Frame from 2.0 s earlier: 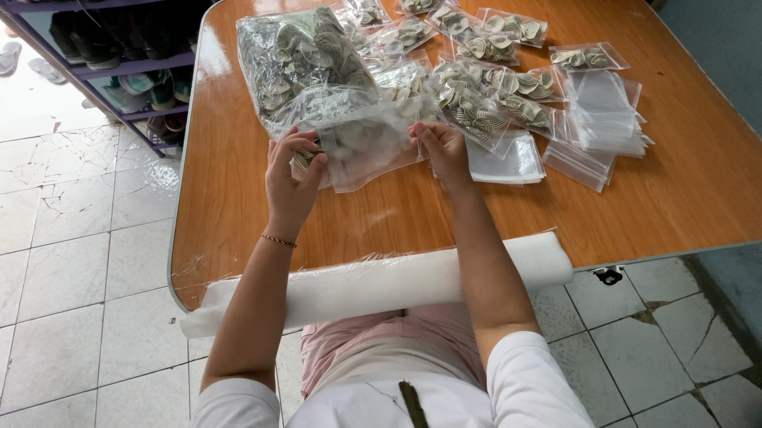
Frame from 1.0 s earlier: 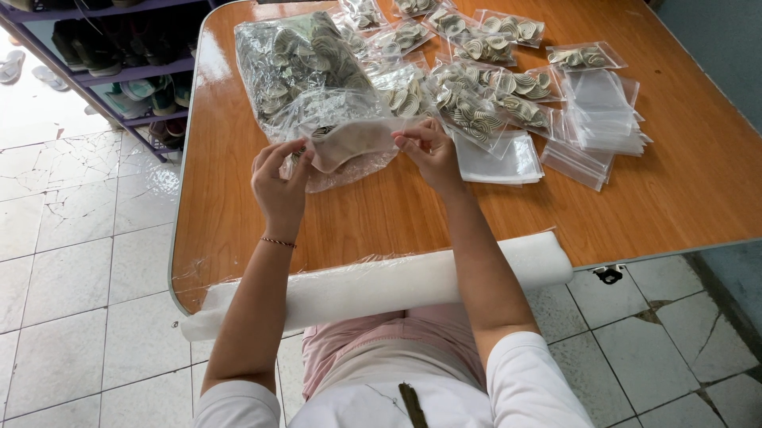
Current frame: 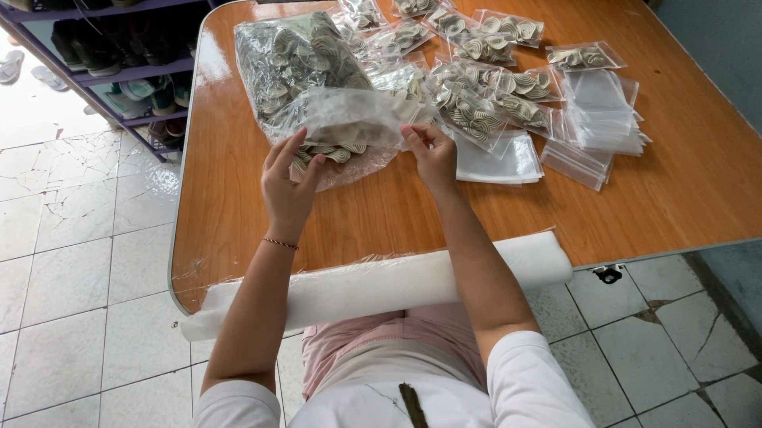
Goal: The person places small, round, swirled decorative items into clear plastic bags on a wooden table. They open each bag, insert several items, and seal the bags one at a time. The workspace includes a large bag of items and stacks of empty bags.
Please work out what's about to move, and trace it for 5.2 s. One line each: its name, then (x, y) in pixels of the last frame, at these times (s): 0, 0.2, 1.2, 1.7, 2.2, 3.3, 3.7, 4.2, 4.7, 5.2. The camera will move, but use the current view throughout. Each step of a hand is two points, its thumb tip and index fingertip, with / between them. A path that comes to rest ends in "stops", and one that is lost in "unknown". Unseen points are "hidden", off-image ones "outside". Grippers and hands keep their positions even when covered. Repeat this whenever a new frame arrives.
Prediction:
small clear zip bag: (350, 112) (350, 112) (350, 122) (352, 120) (357, 125) (367, 143) (367, 145) (367, 145) (369, 149) (356, 141)
left hand: (324, 157)/(305, 130) (324, 158)/(304, 130) (322, 157)/(303, 130) (323, 157)/(306, 132) (323, 156)/(315, 144) (330, 164)/(331, 155) (329, 164)/(334, 158) (328, 162)/(333, 157) (332, 168)/(324, 160) (319, 157)/(315, 153)
right hand: (401, 130)/(404, 130) (400, 130)/(403, 132) (399, 134)/(401, 134) (402, 133)/(403, 133) (404, 134)/(402, 137) (405, 133)/(404, 143) (405, 134)/(404, 144) (405, 134)/(405, 144) (412, 131)/(413, 144) (404, 137)/(400, 135)

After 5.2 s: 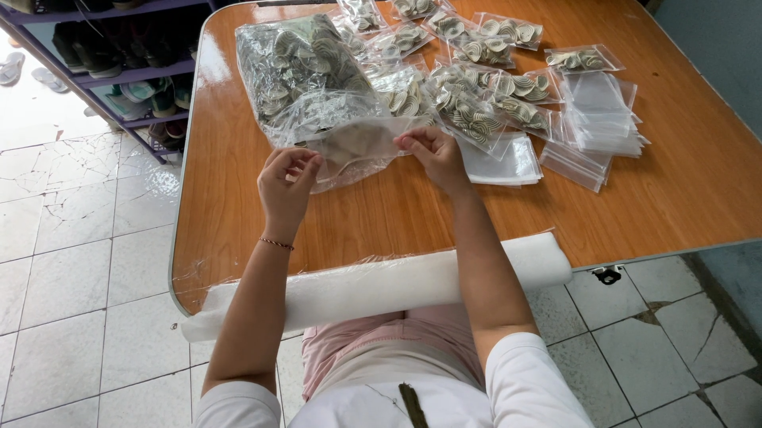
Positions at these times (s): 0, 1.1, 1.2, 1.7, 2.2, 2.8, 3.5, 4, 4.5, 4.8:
small clear zip bag: (357, 143) (351, 160) (353, 163) (358, 142) (359, 145) (356, 150) (357, 152) (359, 154) (359, 175) (357, 187)
left hand: (320, 158)/(316, 154) (294, 163)/(299, 137) (301, 167)/(307, 153) (306, 153)/(302, 142) (319, 162)/(312, 161) (317, 157)/(312, 155) (313, 155)/(310, 160) (311, 155)/(310, 160) (324, 162)/(292, 138) (375, 199)/(354, 143)
right hand: (404, 139)/(400, 136) (402, 147)/(382, 150) (403, 149)/(385, 156) (423, 134)/(398, 147) (420, 134)/(400, 150) (411, 139)/(394, 157) (407, 148)/(392, 157) (405, 146)/(392, 158) (404, 148)/(383, 147) (388, 158)/(367, 166)

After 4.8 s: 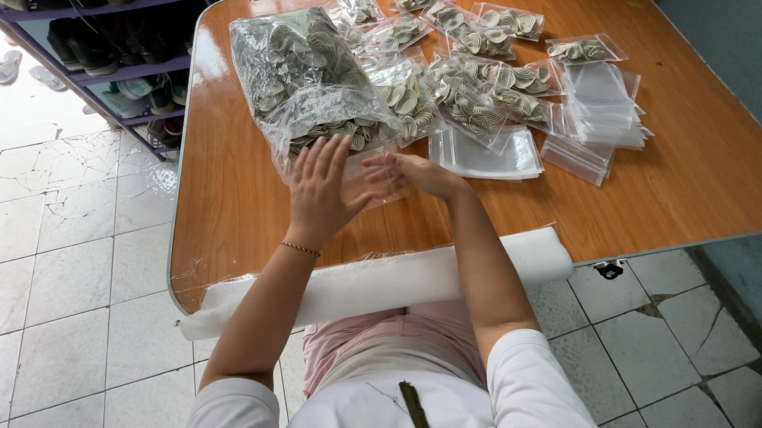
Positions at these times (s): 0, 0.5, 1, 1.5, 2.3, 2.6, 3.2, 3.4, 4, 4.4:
small clear zip bag: (355, 183) (330, 209) (327, 209) (328, 211) (327, 212) (327, 209) (325, 211) stops
left hand: (373, 195)/(351, 139) (382, 226)/(363, 156) (379, 215)/(360, 167) (384, 219)/(351, 181) (382, 222)/(348, 181) (379, 219)/(348, 176) (385, 223)/(349, 175) (385, 226)/(351, 177) stops
right hand: (386, 153)/(365, 161) (377, 155)/(349, 188) (370, 157)/(355, 186) (370, 170)/(368, 164) (360, 174)/(358, 164) (359, 160)/(356, 153) (326, 125)/(326, 123) (326, 124)/(327, 122) (340, 138)/(339, 131) (348, 158)/(347, 143)

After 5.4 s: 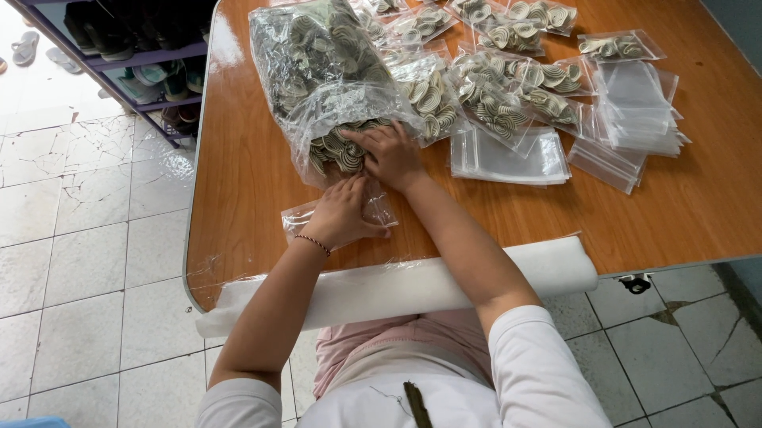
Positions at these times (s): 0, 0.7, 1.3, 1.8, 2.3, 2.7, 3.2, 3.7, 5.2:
small clear zip bag: (339, 214) (339, 212) (334, 201) (334, 198) (335, 196) (333, 195) (329, 176) (290, 158) (289, 161)
round swirled piece: (351, 156) (351, 156) (363, 146) (372, 149) (358, 165) (356, 169) (345, 157) stops
left hand: (396, 236)/(366, 180) (396, 235)/(366, 178) (386, 194)/(348, 159) (378, 191)/(338, 156) (381, 188)/(341, 155) (381, 188)/(341, 154) (362, 172)/(302, 129) (313, 154)/(238, 123) (294, 149)/(244, 124)
right hand: (367, 155)/(344, 129) (369, 149)/(364, 140) (368, 147)/(366, 133) (376, 141)/(378, 137) (363, 161)/(365, 153) (363, 163)/(361, 159) (377, 136)/(378, 135) (364, 153)/(359, 141) (354, 156)/(353, 154)

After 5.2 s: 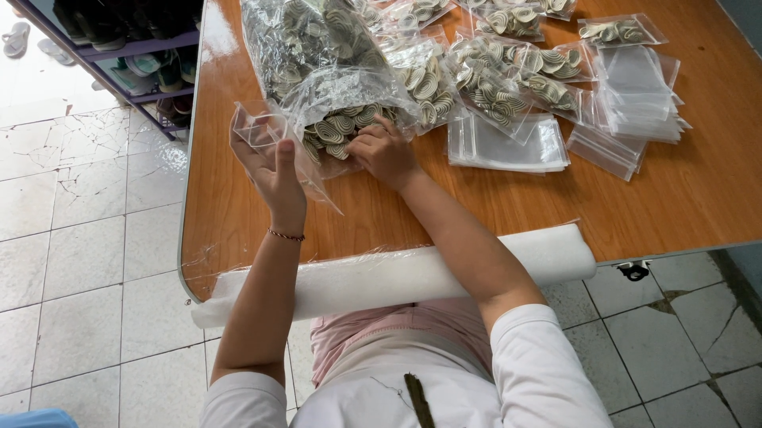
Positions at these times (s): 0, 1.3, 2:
left hand: (290, 142)/(240, 116) (266, 137)/(227, 114) (269, 136)/(229, 113)
right hand: (352, 149)/(351, 147) (343, 164)/(343, 151) (351, 150)/(347, 148)

